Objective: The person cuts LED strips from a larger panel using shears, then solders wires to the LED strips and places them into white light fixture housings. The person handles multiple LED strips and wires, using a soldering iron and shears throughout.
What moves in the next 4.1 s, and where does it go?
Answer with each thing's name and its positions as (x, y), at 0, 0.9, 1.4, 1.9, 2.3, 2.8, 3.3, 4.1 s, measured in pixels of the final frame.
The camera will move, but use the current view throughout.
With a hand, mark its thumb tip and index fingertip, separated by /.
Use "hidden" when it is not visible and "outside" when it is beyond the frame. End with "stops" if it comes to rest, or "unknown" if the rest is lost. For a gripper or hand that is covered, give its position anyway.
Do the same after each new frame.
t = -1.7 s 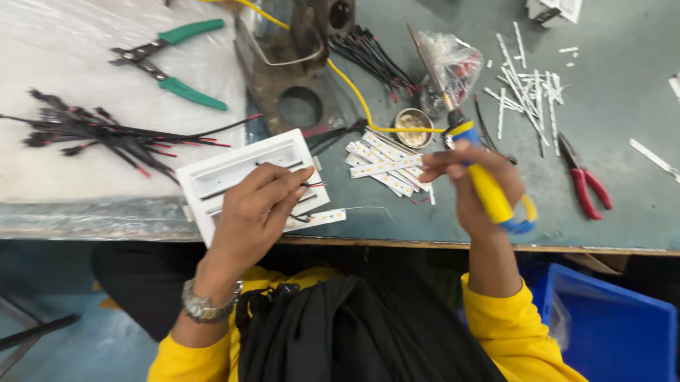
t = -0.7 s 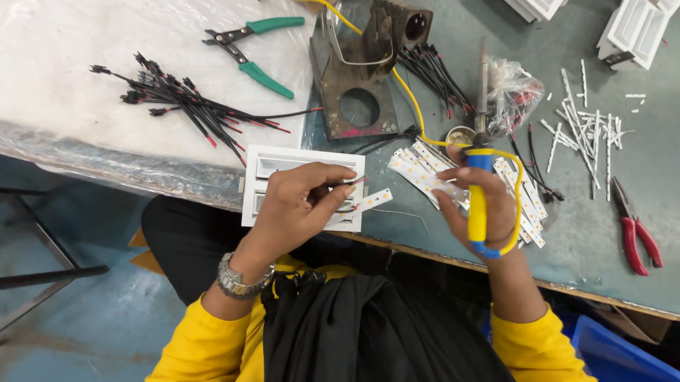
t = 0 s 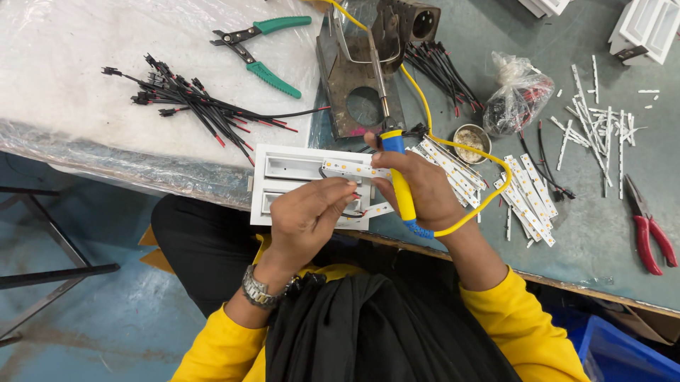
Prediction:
yellow and blue soldering iron: (396, 161) (437, 169) (432, 161) (416, 171) (432, 145) (428, 152) (404, 166) (426, 180)
white LED strip: (357, 168) (358, 172) (354, 206) (342, 216) (351, 191) (346, 184) (336, 191) (339, 194)
black wire with red tip: (323, 173) (340, 164) (349, 190) (336, 195) (305, 174) (307, 159) (309, 163) (302, 170)
left hand: (351, 197)/(351, 185) (359, 162)/(360, 157) (368, 194)/(367, 192) (349, 204)/(351, 197) (313, 184)/(315, 173) (315, 163)/(316, 158) (329, 195)/(328, 189) (319, 212)/(314, 207)
right hand: (375, 183)/(381, 159) (379, 185)/(423, 158) (394, 188)/(417, 156) (381, 203)/(400, 170) (392, 178)/(420, 139) (385, 176)/(415, 145) (368, 190)/(391, 159) (387, 196)/(410, 173)

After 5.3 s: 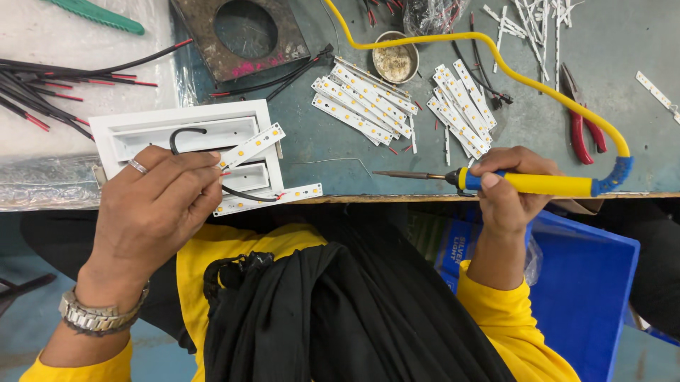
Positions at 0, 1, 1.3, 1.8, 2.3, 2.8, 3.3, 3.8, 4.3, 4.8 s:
yellow and blue soldering iron: (508, 183) (498, 176) (498, 165) (497, 162) (509, 166) (505, 171) (501, 169) (512, 150) (482, 118) (517, 168)
black wire with red tip: (175, 135) (179, 134) (180, 134) (180, 133) (179, 133) (180, 133) (182, 133) (182, 130) (185, 125) (186, 127)
right hand: (490, 179)/(487, 168) (481, 166)/(474, 164) (482, 153)/(474, 156) (480, 154)/(474, 151) (497, 164)/(489, 159) (490, 176)/(482, 163) (488, 174)/(482, 160) (512, 149)/(499, 139) (497, 102)/(475, 110) (534, 161)/(508, 150)

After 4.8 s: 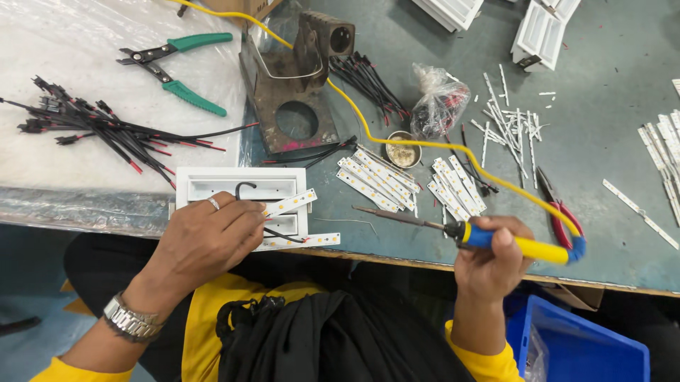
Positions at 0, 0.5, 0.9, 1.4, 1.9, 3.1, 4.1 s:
yellow and blue soldering iron: (497, 241) (455, 258) (423, 246) (408, 247) (398, 251) (396, 248) (426, 219)
right hand: (509, 235)/(489, 226) (454, 257)/(446, 241) (417, 238)/(408, 233) (395, 238)/(391, 233) (380, 241)/(381, 233) (380, 238)/(379, 229) (418, 212)/(413, 200)

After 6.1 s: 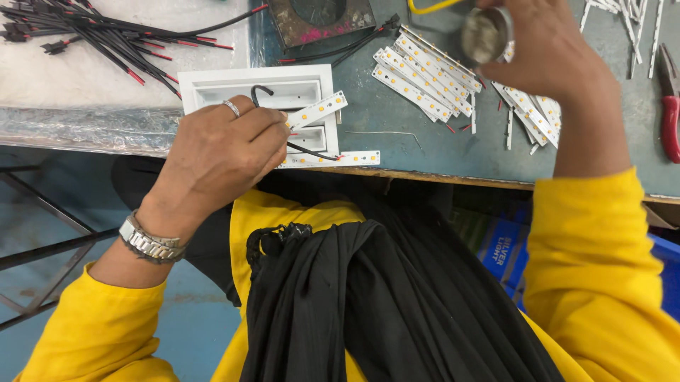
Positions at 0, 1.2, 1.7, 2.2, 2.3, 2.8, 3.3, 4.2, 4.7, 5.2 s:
yellow and blue soldering iron: hidden outside outside outside (579, 23) (380, 63) (354, 75) (367, 87) stops
white LED strip: (304, 118) (311, 113) (309, 113) (323, 106) (322, 92) (286, 92) (273, 66) (302, 110) (297, 112) (304, 110)
black wire with red tip: (255, 90) (262, 88) (261, 88) (261, 87) (276, 115) (273, 89) (263, 77) (246, 86) (250, 85) (280, 115)
round metal flux tin: (486, 37) (341, 7) stops
left hand: (282, 139)/(275, 133) (290, 140)/(288, 130) (289, 138)/(289, 128) (291, 130)/(290, 121) (288, 119)/(288, 114) (268, 97)/(273, 94) (246, 62)/(250, 67) (279, 117)/(271, 118) (279, 123)/(281, 115) (287, 116)/(285, 113)
right hand: (487, 66)/(496, 5) outside outside (610, 18)/outside (541, 48)/(545, 23) (331, 83)/(338, 78) (305, 115)/(317, 91) (327, 114)/(338, 96) (328, 111)/(334, 95) (332, 117)/(339, 98)

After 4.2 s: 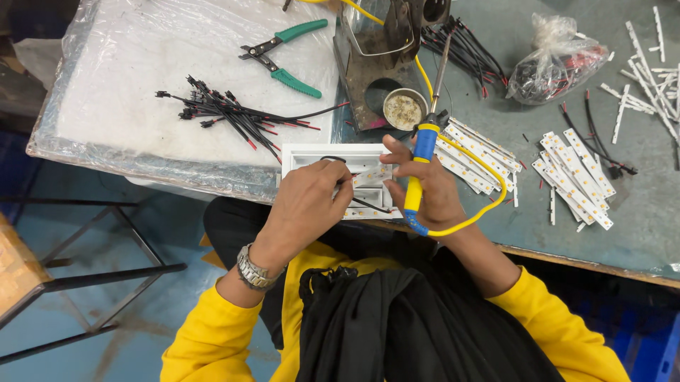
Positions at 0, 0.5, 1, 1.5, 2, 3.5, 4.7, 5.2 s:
yellow and blue soldering iron: (420, 164) (418, 163) (422, 164) (421, 166) (419, 167) (412, 170) (569, 189) (618, 187)
black wire with red tip: (327, 158) (331, 157) (349, 180) (344, 179) (343, 179) (336, 175) (344, 174) (348, 174)
right hand: (384, 183)/(396, 170) (385, 180)/(393, 168) (388, 185)/(395, 171) (385, 186)/(394, 171) (384, 188)/(393, 174) (384, 187)/(389, 177) (612, 231)/(564, 201) (647, 181)/(624, 173)

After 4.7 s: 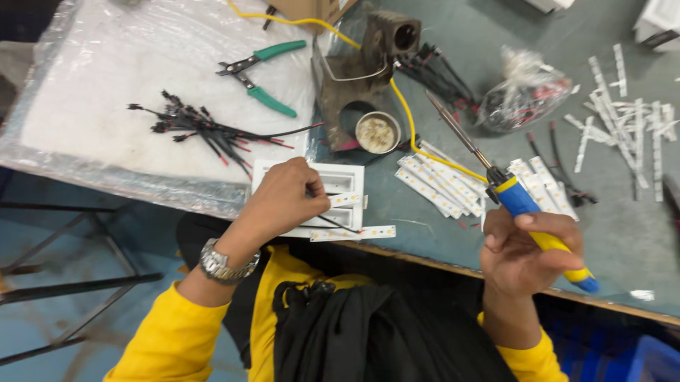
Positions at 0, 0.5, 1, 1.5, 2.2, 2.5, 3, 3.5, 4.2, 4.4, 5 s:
yellow and blue soldering iron: (529, 218) (577, 215) (585, 217) (614, 239) (586, 253) (579, 250) (581, 249) (521, 217) (457, 220) stops
black wire with red tip: (317, 193) (322, 193) (330, 192) (333, 193) (312, 197) (312, 197) (312, 197) (330, 194) (323, 194) stops
right hand: (568, 261)/(526, 228) (604, 210)/(582, 203) (611, 208)/(586, 204) (625, 249)/(626, 226) (581, 244)/(586, 242) (572, 243)/(577, 240) (577, 242)/(583, 239) (526, 217)/(520, 206) (442, 216)/(448, 205) (437, 215)/(442, 203) (443, 212)/(448, 204)

